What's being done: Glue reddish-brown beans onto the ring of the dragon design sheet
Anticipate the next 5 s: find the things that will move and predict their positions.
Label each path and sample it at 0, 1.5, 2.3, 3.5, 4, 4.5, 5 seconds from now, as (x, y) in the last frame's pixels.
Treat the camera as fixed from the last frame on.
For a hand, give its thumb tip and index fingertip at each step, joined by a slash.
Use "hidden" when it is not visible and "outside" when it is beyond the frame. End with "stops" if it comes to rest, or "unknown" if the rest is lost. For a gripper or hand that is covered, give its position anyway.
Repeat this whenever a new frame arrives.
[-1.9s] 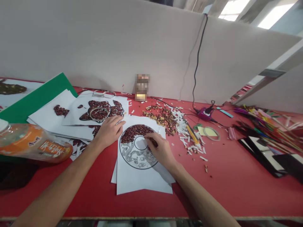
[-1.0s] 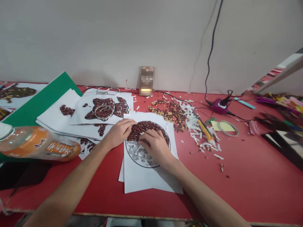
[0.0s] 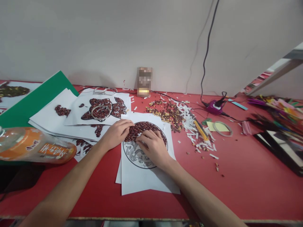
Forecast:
reddish-brown bean: hidden hidden hidden hidden (170, 123) (132, 143) (132, 141)
right hand: (138, 140)/(137, 142) (139, 139)/(138, 141) (138, 139)/(136, 140) (175, 128)/(172, 130) (171, 124)/(166, 123) (134, 142)/(133, 144) (136, 141)/(133, 142)

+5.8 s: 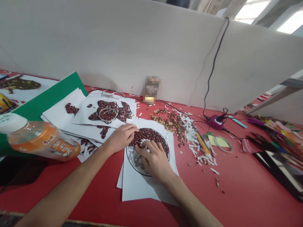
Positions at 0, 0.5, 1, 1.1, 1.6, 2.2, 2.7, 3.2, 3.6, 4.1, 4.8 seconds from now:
right hand: (144, 152)/(135, 148) (145, 152)/(136, 147) (162, 135)/(152, 130) (165, 131)/(154, 127) (161, 131)/(149, 129) (164, 127)/(157, 125) (163, 129)/(155, 127) (163, 130)/(154, 130) (162, 131)/(154, 130) (164, 128)/(159, 126) (165, 125)/(162, 127)

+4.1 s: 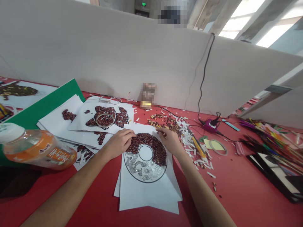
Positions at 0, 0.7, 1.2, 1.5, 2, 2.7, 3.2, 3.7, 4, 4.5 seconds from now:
right hand: (160, 133)/(155, 131) (161, 130)/(159, 131) (164, 131)/(160, 129) (158, 132)/(156, 133) (164, 130)/(162, 133) (180, 153)/(177, 152) (184, 157)/(177, 155) (182, 160)/(175, 158) (187, 159)/(177, 156) (179, 155)/(179, 155)

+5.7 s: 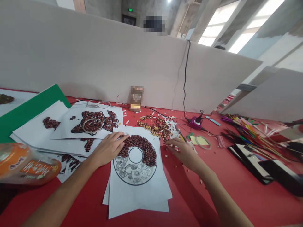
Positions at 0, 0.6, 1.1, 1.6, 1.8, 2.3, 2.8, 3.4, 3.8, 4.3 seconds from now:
right hand: (170, 145)/(164, 145) (152, 136)/(151, 137) (143, 133)/(141, 134) (142, 133)/(141, 135) (142, 134)/(140, 137) (142, 133)/(140, 135) (142, 134)/(140, 137) (143, 133)/(140, 135) stops

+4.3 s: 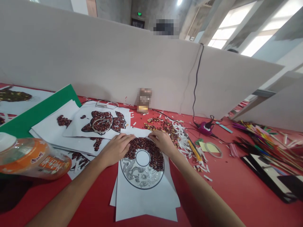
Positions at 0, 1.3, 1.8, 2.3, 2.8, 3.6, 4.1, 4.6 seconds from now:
reddish-brown bean: hidden hidden hidden hidden (158, 119) (135, 157) (133, 160) (133, 161)
right hand: (151, 136)/(148, 138) (150, 134)/(147, 137) (159, 120)/(154, 124) (163, 119)/(162, 121) (158, 121)/(156, 123) (136, 157)/(135, 159) (134, 160)/(135, 162) (140, 166)/(133, 163)

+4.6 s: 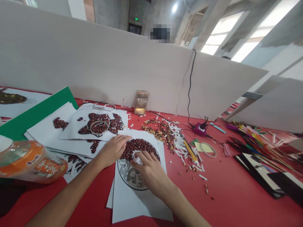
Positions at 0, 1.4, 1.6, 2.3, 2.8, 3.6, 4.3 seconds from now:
reddish-brown bean: (131, 162) (125, 159) (121, 160) hidden hidden hidden hidden
reddish-brown bean: hidden hidden hidden hidden hidden (151, 125) (124, 159)
right hand: (138, 166)/(131, 164) (128, 160)/(126, 161) (124, 159)/(122, 161) (123, 156)/(125, 146) (154, 130)/(151, 130) (153, 126)/(150, 127) (127, 158)/(124, 161)

